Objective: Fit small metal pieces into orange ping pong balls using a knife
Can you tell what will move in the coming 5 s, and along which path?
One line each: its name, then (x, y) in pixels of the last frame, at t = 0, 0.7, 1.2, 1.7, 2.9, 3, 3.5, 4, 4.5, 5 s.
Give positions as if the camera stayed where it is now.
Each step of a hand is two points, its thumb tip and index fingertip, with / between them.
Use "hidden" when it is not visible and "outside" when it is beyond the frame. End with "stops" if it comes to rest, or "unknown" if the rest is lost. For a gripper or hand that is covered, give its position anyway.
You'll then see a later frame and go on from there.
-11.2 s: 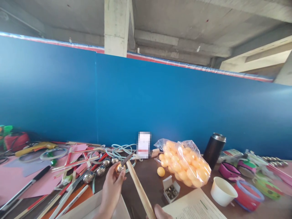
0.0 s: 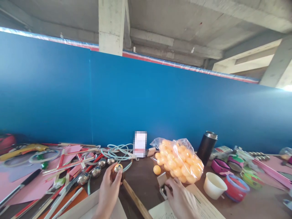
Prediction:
orange ping pong ball studded with metal tacks: (118, 169) (128, 174) (130, 176) (154, 205) (146, 191) (146, 192) (146, 192) (146, 193) (143, 187) (148, 192)
small metal thumbtack: hidden hidden hidden hidden hidden hidden hidden hidden (163, 178) (154, 188)
left hand: (121, 169)/(118, 164) (131, 178)/(130, 168) (134, 181)/(131, 168) (156, 215)/(159, 197) (148, 197)/(148, 184) (148, 198)/(148, 185) (148, 197)/(148, 185) (149, 198)/(149, 186) (147, 188)/(146, 181) (150, 194)/(150, 184)
right hand: (169, 186)/(167, 188) (169, 187)/(167, 189) (168, 177)/(166, 177) (170, 176)/(167, 177) (168, 188)/(169, 191) (168, 189)/(168, 191) (168, 186)/(168, 190) (168, 186)/(167, 191) (165, 176)/(164, 181) (157, 186)/(156, 188)

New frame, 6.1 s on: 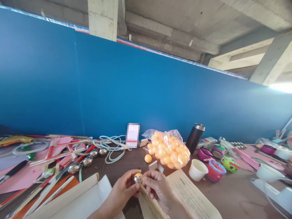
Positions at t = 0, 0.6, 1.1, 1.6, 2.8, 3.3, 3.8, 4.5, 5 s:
orange ping pong ball studded with metal tacks: (138, 178) (138, 180) (138, 181) (138, 181) (118, 160) (124, 163) stops
small hammer with wooden handle: (151, 202) (151, 202) (151, 202) (151, 202) (146, 169) (148, 168) (144, 172) (146, 171) (143, 173)
left hand: (141, 183)/(141, 173) (140, 184)/(142, 173) (142, 185)/(142, 174) (142, 185)/(143, 174) (121, 160)/(118, 156) (125, 164)/(123, 158) stops
right hand: (143, 175)/(144, 181) (143, 177)/(144, 181) (143, 177)/(145, 181) (141, 179)/(144, 182) (141, 183)/(141, 179) (140, 183)/(138, 173) (138, 185)/(136, 174) (139, 183)/(137, 174) (137, 186)/(136, 175)

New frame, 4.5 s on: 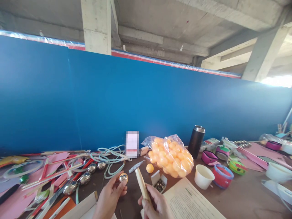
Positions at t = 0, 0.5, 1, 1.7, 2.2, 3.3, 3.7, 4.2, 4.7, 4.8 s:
small hammer with wooden handle: (144, 189) (141, 192) (141, 193) (141, 192) (141, 192) (142, 191) (140, 192) (140, 198) stops
right hand: (140, 200)/(138, 189) (138, 204)/(137, 190) (138, 204)/(137, 191) (138, 203)/(137, 190) (138, 202)/(137, 189) (139, 200)/(138, 187) (138, 202)/(137, 189) (142, 210)/(137, 197) stops

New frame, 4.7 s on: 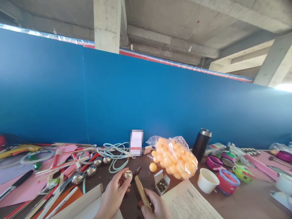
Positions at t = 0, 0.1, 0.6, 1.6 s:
right hand: (143, 207)/(139, 191) (143, 206)/(139, 192) (154, 193)/(150, 192) (166, 181)/(165, 184)

